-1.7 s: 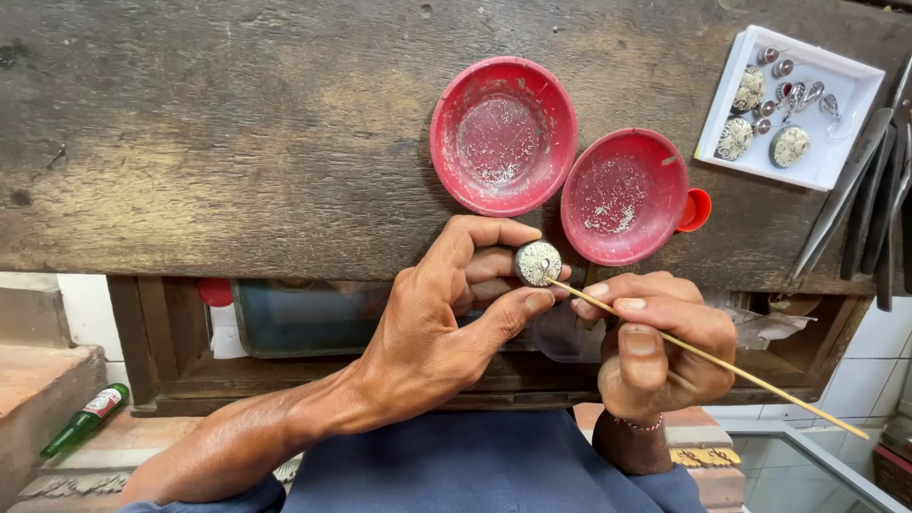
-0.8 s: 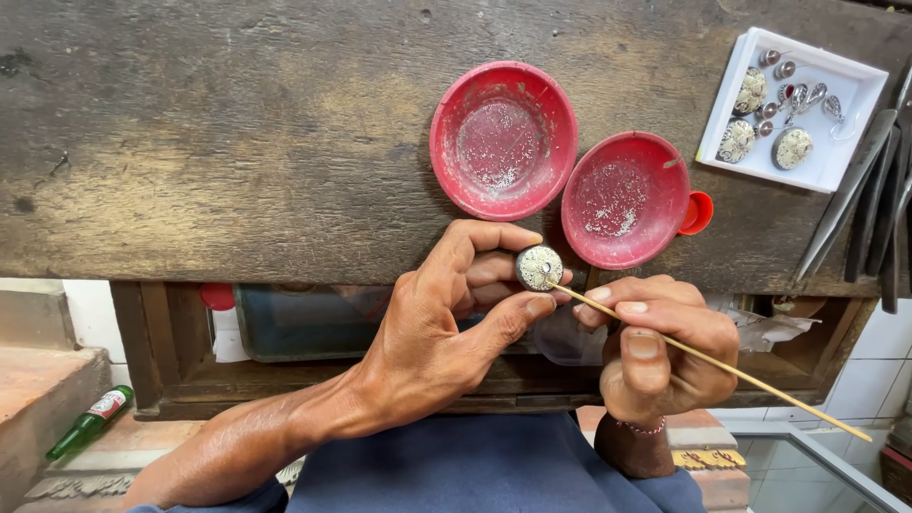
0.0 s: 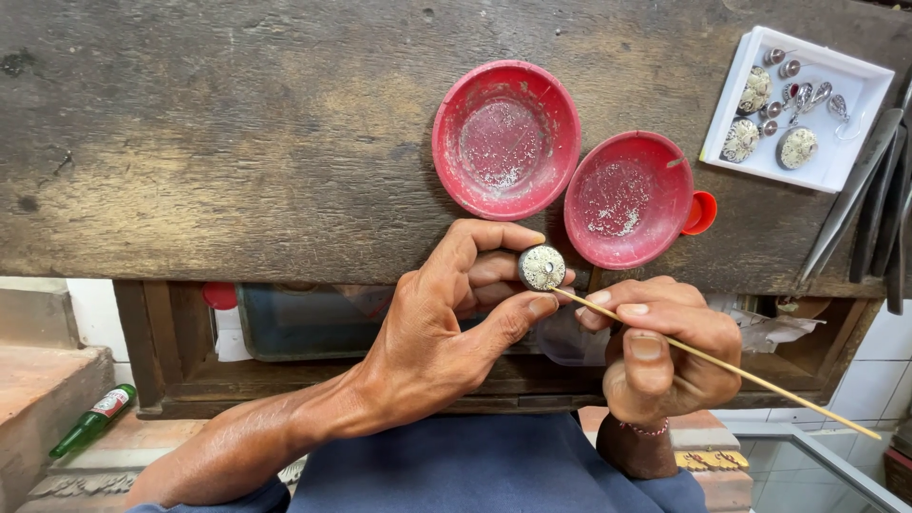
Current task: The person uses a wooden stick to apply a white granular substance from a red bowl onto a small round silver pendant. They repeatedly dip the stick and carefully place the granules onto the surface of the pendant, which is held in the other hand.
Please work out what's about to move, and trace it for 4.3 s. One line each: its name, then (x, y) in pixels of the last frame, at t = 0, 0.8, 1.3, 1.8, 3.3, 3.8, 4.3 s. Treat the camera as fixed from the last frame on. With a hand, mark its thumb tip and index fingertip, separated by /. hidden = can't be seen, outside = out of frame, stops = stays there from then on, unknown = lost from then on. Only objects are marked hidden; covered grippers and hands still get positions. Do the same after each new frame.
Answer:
thin wooden stick: (715, 363) (725, 361) (727, 359) (863, 332) (850, 325) (852, 342) (740, 354)
right hand: (644, 328)/(638, 314) (647, 326)/(636, 314) (650, 324)/(639, 311) (809, 276)/(788, 270) (790, 257)/(771, 253) (804, 308)/(780, 293) (670, 322)/(658, 306)

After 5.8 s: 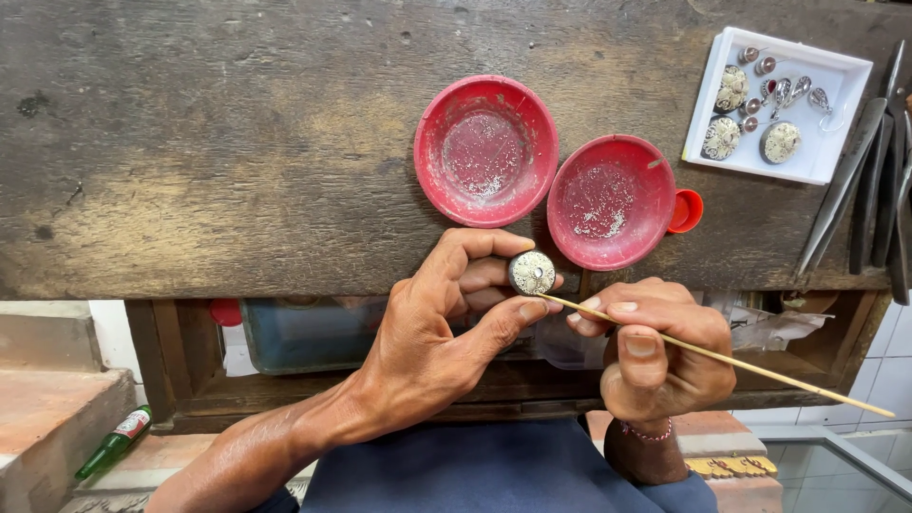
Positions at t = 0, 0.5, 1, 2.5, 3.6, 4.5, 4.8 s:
thin wooden stick: (715, 355) (713, 361) (713, 366) (853, 324) (840, 318) (720, 367) (714, 364)
right hand: (637, 326)/(625, 311) (632, 327)/(621, 313) (634, 331)/(625, 317) (789, 269)/(775, 258) (775, 254)/(755, 246) (650, 333)/(645, 320) (644, 326)/(633, 315)

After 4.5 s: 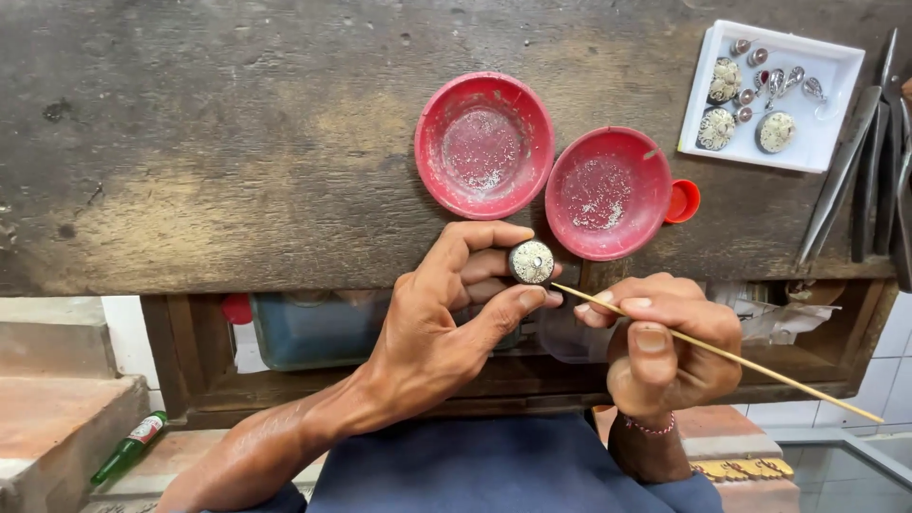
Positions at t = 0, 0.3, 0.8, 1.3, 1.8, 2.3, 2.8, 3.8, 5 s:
thin wooden stick: (715, 352) (709, 350) (707, 350) (708, 349) (713, 348) (781, 359) (675, 282) (784, 269) (789, 294)
right hand: (645, 321)/(641, 309) (639, 314)/(629, 305) (635, 311)/(627, 303) (637, 314)/(627, 303) (642, 311)/(628, 302) (706, 309)/(691, 284) (658, 234)/(638, 207) (766, 231)/(754, 212) (761, 271)/(783, 231)

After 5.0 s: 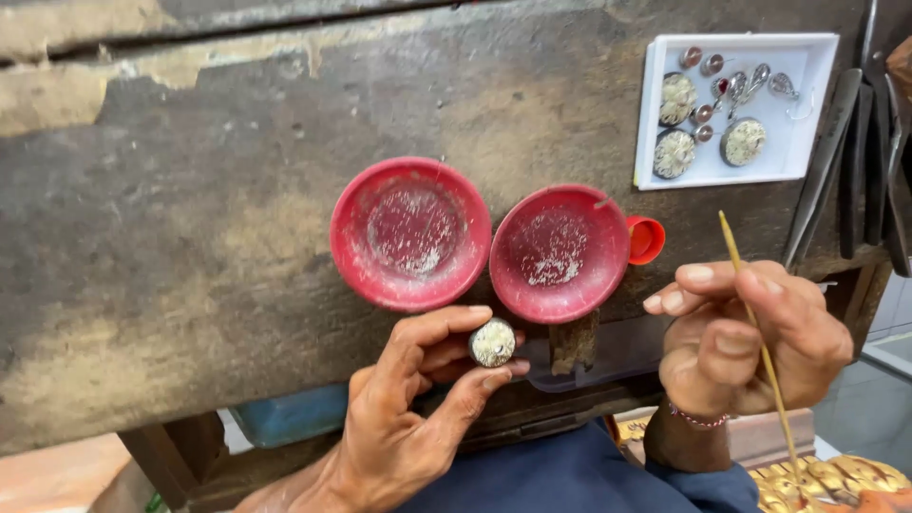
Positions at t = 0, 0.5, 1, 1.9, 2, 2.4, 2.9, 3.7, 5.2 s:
thin wooden stick: (764, 356) (644, 368) (694, 348) (634, 343) (618, 342) (722, 362) (727, 342) (723, 335) (724, 327)
right hand: (732, 331)/(754, 279) (612, 335)/(598, 290) (665, 327)/(657, 286) (613, 294)/(603, 260) (596, 288)/(584, 255) (723, 382)/(704, 297) (684, 304)/(689, 291) (662, 288)/(672, 284) (663, 282)/(673, 276)

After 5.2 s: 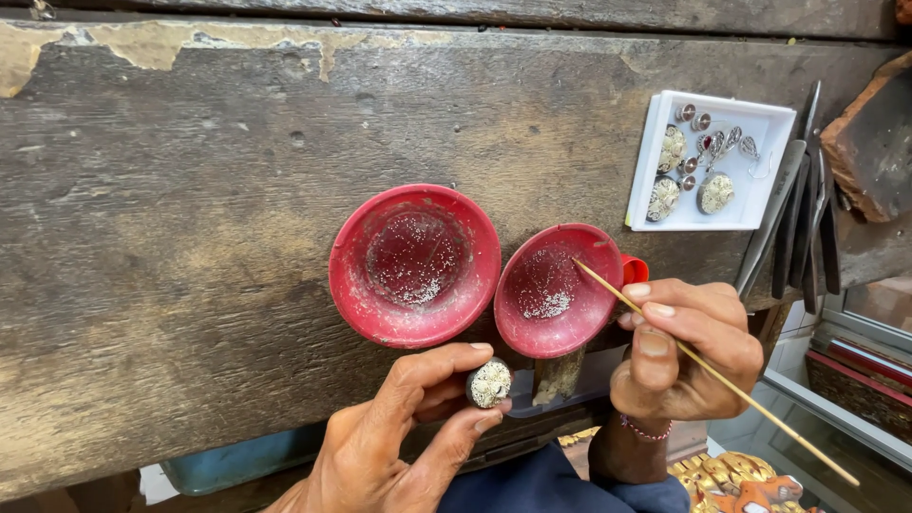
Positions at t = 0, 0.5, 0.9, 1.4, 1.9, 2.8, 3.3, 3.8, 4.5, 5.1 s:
thin wooden stick: (715, 370) (723, 378) (733, 383) (735, 389) (731, 386) (724, 443) (668, 450) stops
left hand: (486, 423)/(480, 353) (484, 420)/(481, 353) (487, 419)/(480, 348) (488, 419)/(480, 348) (487, 418)/(481, 350) (489, 442)/(483, 369) stops
right hand: (660, 325)/(665, 318) (668, 329)/(669, 325) (672, 333)/(675, 329) (668, 340)/(674, 337) (662, 343)/(669, 336) (677, 419)/(687, 403) (613, 431)/(614, 415) (610, 423)/(606, 408) (606, 426)/(604, 410) (612, 429)/(613, 412)

